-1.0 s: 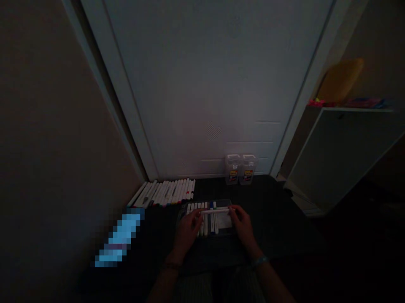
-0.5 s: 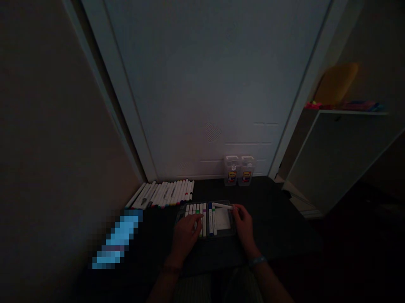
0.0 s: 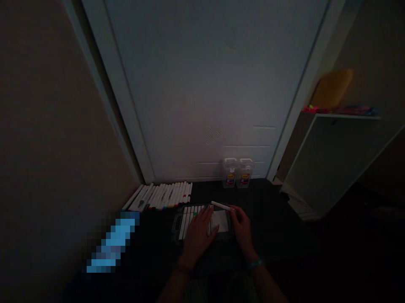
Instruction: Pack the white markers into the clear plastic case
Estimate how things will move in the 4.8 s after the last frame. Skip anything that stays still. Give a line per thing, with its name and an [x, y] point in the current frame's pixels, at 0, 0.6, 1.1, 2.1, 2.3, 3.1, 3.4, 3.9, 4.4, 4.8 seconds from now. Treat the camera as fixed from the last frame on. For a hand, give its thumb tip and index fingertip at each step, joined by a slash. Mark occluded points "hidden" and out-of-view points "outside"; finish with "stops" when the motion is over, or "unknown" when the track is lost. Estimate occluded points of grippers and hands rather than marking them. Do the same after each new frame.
white marker: [222, 206] [223, 207] [223, 211] [222, 209] [219, 210] [217, 219] [219, 215] stops
left hand: [218, 227]/[215, 210] [217, 229]/[215, 213] [216, 228]/[215, 215] [216, 228]/[217, 216] [216, 228]/[217, 216] [205, 221]/[211, 210] [212, 222]/[214, 215] stops
right hand: [233, 211]/[230, 207] [233, 211]/[231, 208] [237, 210]/[232, 210] [233, 212]/[230, 209] [227, 216]/[224, 210] [220, 223]/[215, 216] [229, 214]/[225, 211] [233, 211]/[229, 216] [235, 211]/[230, 213] [233, 211]/[229, 213]

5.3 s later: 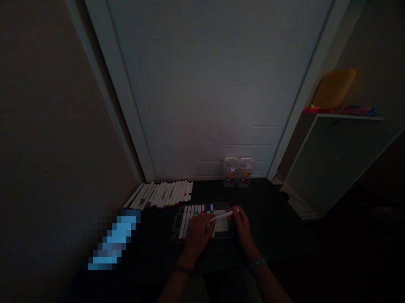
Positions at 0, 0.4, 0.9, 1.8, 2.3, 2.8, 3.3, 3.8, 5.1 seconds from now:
white marker: [223, 215] [226, 204] [222, 209] [222, 207] [222, 208] [225, 212] [223, 207] [215, 217] [216, 219]
left hand: [214, 221]/[216, 218] [210, 220]/[212, 212] [213, 223]/[216, 214] [214, 224]/[219, 220] [215, 226]/[218, 227] [209, 220]/[210, 221] [212, 223]/[214, 212] stops
right hand: [236, 209]/[231, 212] [234, 211]/[232, 206] [225, 215]/[222, 209] [228, 214]/[225, 209] [228, 214]/[225, 209] [234, 213]/[230, 211] [230, 214]/[227, 209] [216, 229]/[212, 220] [221, 221]/[218, 213]

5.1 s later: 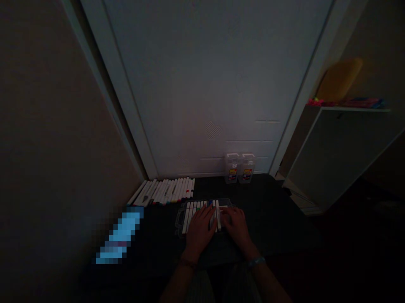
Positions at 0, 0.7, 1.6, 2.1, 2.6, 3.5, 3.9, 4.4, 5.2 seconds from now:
left hand: [215, 220]/[218, 209] [215, 220]/[217, 210] [215, 220]/[218, 211] [216, 220]/[218, 211] [215, 220]/[218, 211] [215, 221]/[218, 210] [213, 222]/[216, 212] [212, 224]/[215, 214] [192, 191]/[190, 188]
right hand: [223, 217]/[220, 209] [221, 218]/[216, 212] [220, 220]/[216, 215] [220, 219]/[217, 214] [220, 219]/[217, 214] [230, 211]/[227, 207] [230, 212]/[227, 205] [230, 212]/[227, 205] [232, 208]/[229, 203]

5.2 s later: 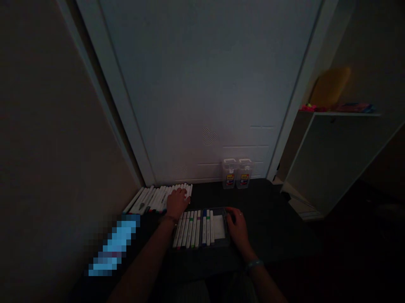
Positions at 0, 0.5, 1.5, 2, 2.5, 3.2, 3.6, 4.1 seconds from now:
white marker with dark band: [190, 192] [195, 194] [207, 214] [200, 223] [203, 219] stops
left hand: [189, 197]/[188, 194] [192, 199]/[192, 195] [194, 223]/[197, 217] [194, 225]/[198, 220] [191, 221]/[193, 216] stops
right hand: [229, 215]/[226, 209] [230, 214]/[227, 209] [222, 214]/[220, 209] [220, 214]/[217, 207] [212, 222]/[211, 217] [213, 221]/[211, 216] stops

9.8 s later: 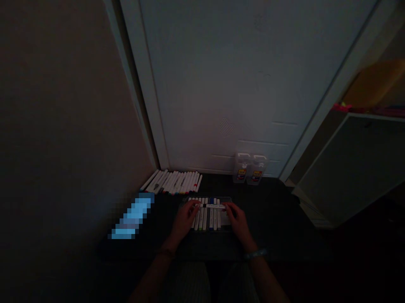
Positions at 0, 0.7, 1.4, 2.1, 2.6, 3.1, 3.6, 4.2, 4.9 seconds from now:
white marker with dark band: [212, 205] [212, 205] [213, 205] [211, 208] [215, 214] [217, 219] [220, 214] [230, 207] [224, 216]
left hand: [199, 206]/[201, 204] [199, 206]/[201, 204] [199, 206]/[201, 204] [201, 209]/[202, 206] [214, 218]/[214, 214] [225, 221]/[224, 216] [222, 219]/[222, 216] [221, 215]/[224, 209] [221, 219]/[225, 207]
right hand: [228, 206]/[223, 204] [228, 207]/[223, 203] [224, 210]/[222, 204] [223, 213]/[220, 207] [223, 214]/[219, 207] [224, 216]/[218, 207] [225, 213]/[222, 201] [243, 202]/[242, 193] [223, 216]/[218, 208]

